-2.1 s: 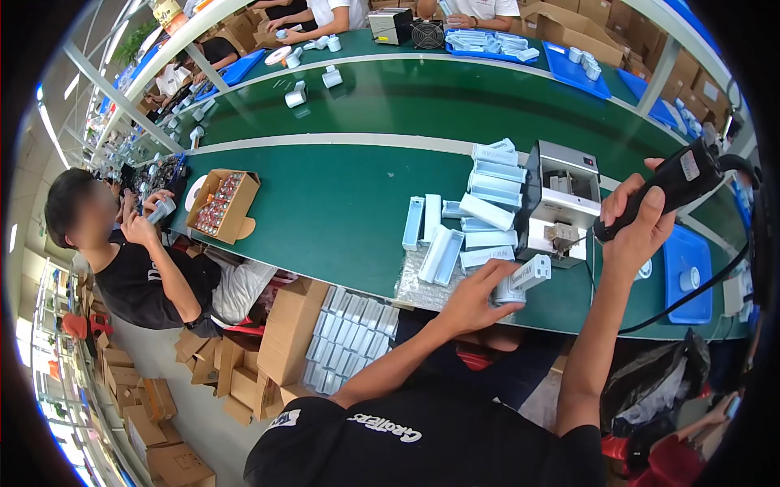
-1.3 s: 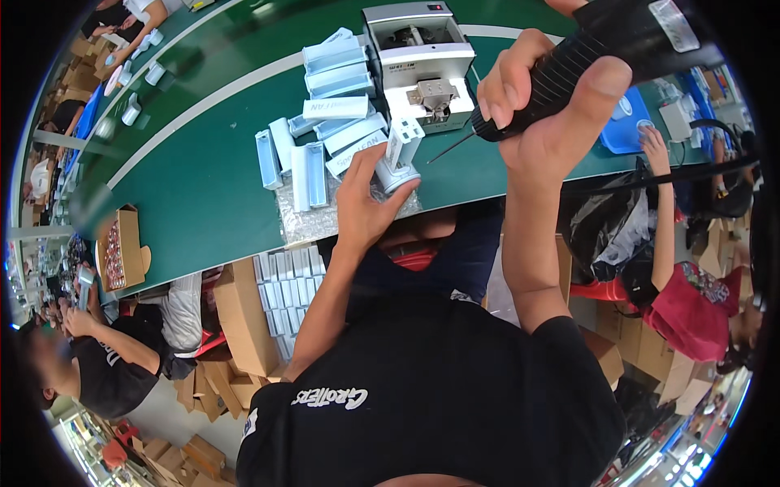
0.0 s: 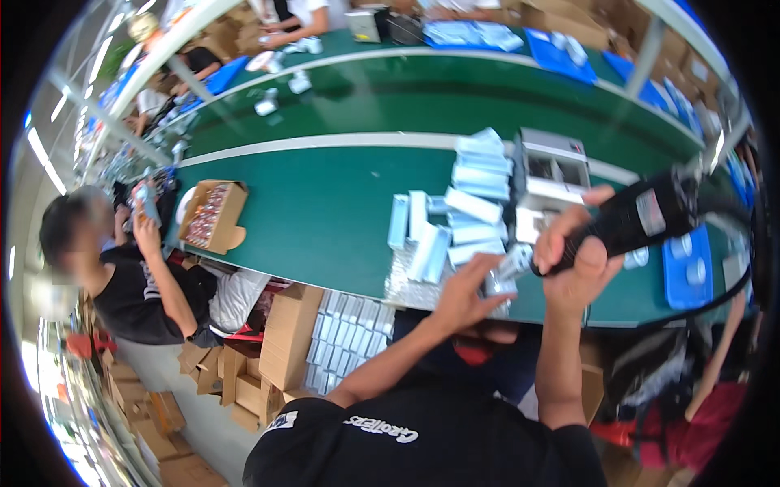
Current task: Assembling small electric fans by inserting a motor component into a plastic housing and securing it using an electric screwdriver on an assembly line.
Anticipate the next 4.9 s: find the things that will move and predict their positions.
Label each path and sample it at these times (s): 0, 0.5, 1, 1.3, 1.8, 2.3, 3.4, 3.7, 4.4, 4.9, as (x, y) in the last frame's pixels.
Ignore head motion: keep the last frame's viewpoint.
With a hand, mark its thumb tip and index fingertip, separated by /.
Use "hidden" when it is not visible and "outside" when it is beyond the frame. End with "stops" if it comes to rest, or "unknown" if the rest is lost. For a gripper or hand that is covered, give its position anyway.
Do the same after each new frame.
black electric screwdriver: (624, 219) (669, 266) (652, 237) (651, 230) (654, 226) (645, 230) (629, 223) (633, 226) (634, 225) (632, 217)
assembled light blue fan: (508, 269) (513, 272) (398, 210) (350, 182) (369, 178) (356, 161) (313, 140) (317, 138) stops
left hand: (510, 295)/(502, 259) (508, 298)/(508, 258) (415, 237)/(393, 197) (374, 203)/(352, 177) (391, 204)/(367, 169) (375, 177)/(357, 158) (320, 138)/(320, 144) (324, 137)/(324, 143) stops
right hand: (592, 243)/(585, 188) (680, 285)/(668, 211) (589, 264)/(593, 258) (585, 265)/(575, 275) (568, 266)/(557, 281) (553, 276)/(544, 291) (535, 274)/(528, 288) (540, 272)/(533, 287) stops

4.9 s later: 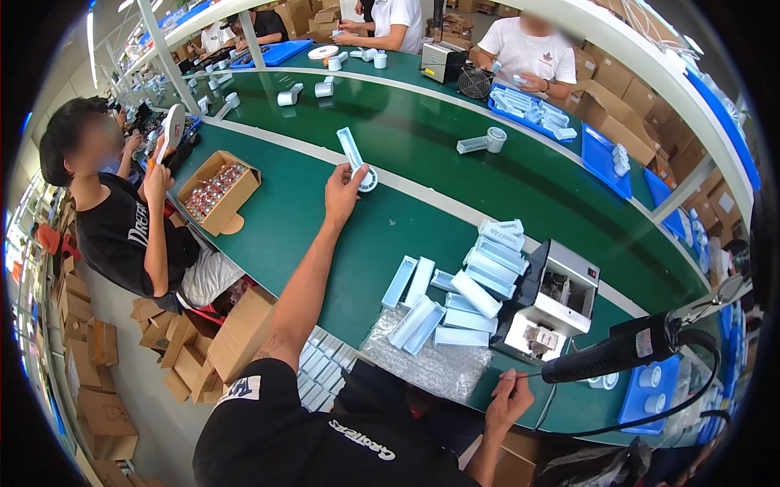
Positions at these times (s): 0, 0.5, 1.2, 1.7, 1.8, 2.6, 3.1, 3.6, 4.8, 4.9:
black electric screwdriver: (615, 351) (615, 352) (612, 350) (612, 351) (612, 352) (613, 353) (617, 352) (606, 347) (597, 288) (597, 288)
right hand: (513, 369)/(501, 378) (511, 370)/(502, 376) (510, 370)/(501, 375) (509, 371)/(501, 375) (509, 371)/(501, 375) (508, 371)/(501, 375) (510, 369)/(502, 375) (509, 370)/(503, 371) (507, 366)/(505, 362) (507, 366)/(504, 363)

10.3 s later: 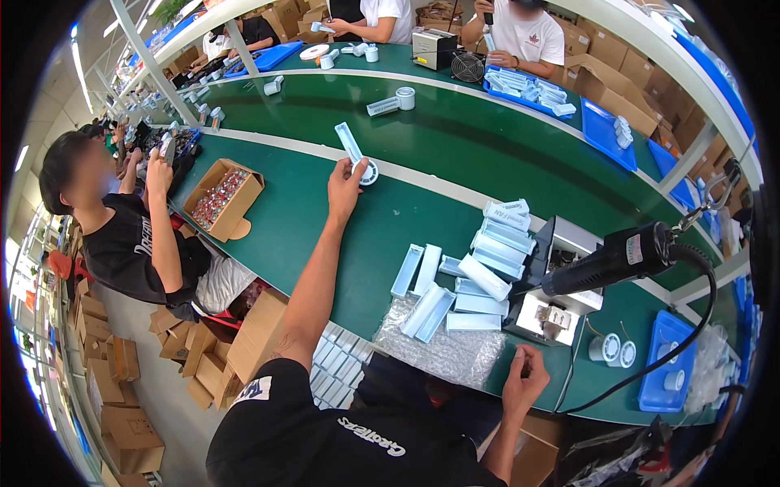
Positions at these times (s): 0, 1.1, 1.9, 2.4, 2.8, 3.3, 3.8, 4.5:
assembled light blue fan: hidden (369, 155) (372, 107) stops
round fan motor head: (625, 353) (625, 353) (625, 353) (625, 353) (625, 353) (625, 353) (631, 351) (484, 399)
light blue handle housing: (420, 309) (420, 309) (420, 309) (420, 309) (420, 309) (420, 309) (420, 309) (416, 282)
right hand: (521, 350)/(518, 349) (522, 349)/(519, 349) (539, 409)/(535, 402) (660, 348)/(670, 349) (665, 337)/(685, 340) (612, 330)/(622, 312) (628, 352)/(645, 336) (505, 408)/(490, 362)

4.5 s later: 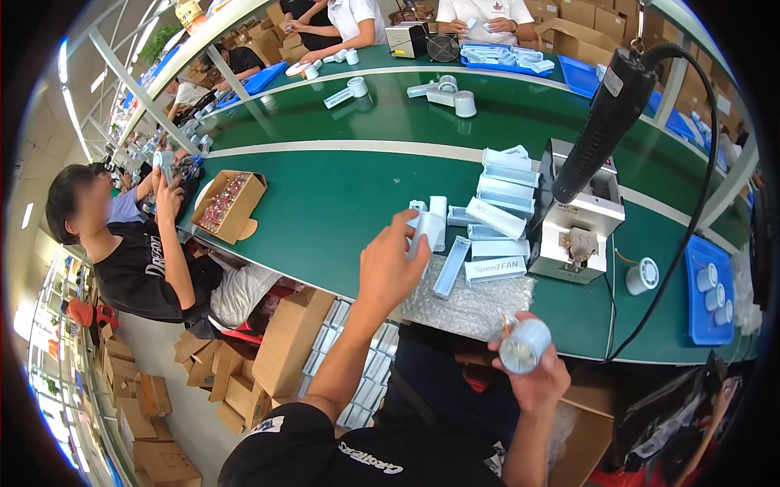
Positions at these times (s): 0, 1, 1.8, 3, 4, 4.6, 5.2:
round fan motor head: (524, 346) (550, 344) (533, 345) (531, 312) (524, 304) (525, 311) (517, 309)
light blue handle housing: (425, 234) (503, 259) (494, 258) (555, 278) (552, 289) (551, 296) (551, 295)
left hand: (426, 242)/(415, 217) (486, 258)/(487, 232) (495, 286)/(488, 249) (531, 301)/(547, 280) (525, 325)/(533, 277) (526, 331)/(535, 283) (523, 332)/(530, 285)
right hand: (550, 355)/(523, 312) (516, 367)/(565, 314) (501, 369)/(548, 313) (541, 294)/(557, 261) (533, 302)/(556, 265) (532, 310)/(550, 277) (629, 240)/(634, 211)

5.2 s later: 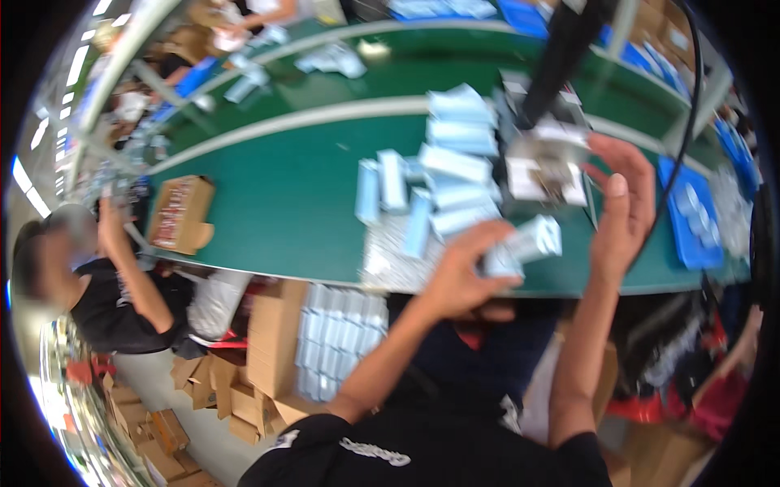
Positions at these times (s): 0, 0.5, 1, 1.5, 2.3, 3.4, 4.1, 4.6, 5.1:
black electric screwdriver: (561, 61) (623, 99) (657, 145) (608, 132) (618, 174) (676, 163) (616, 149) (632, 186) (596, 186)
round fan motor head: (501, 261) (507, 266) (491, 245) (491, 246) (492, 243) (497, 244) (503, 248) stops
light blue handle housing: (534, 240) (536, 254) (506, 214) (502, 215) (510, 209) (511, 215) (512, 215) (515, 211) (518, 213)
left hand: (511, 282)/(509, 232) (514, 291)/(521, 242) (503, 263)/(493, 216) (504, 262)/(491, 218) (507, 258)/(496, 215) (508, 260)/(499, 213) (511, 265)/(503, 218) stops
right hand: (612, 172)/(612, 140) (629, 112)/(591, 63) unknown

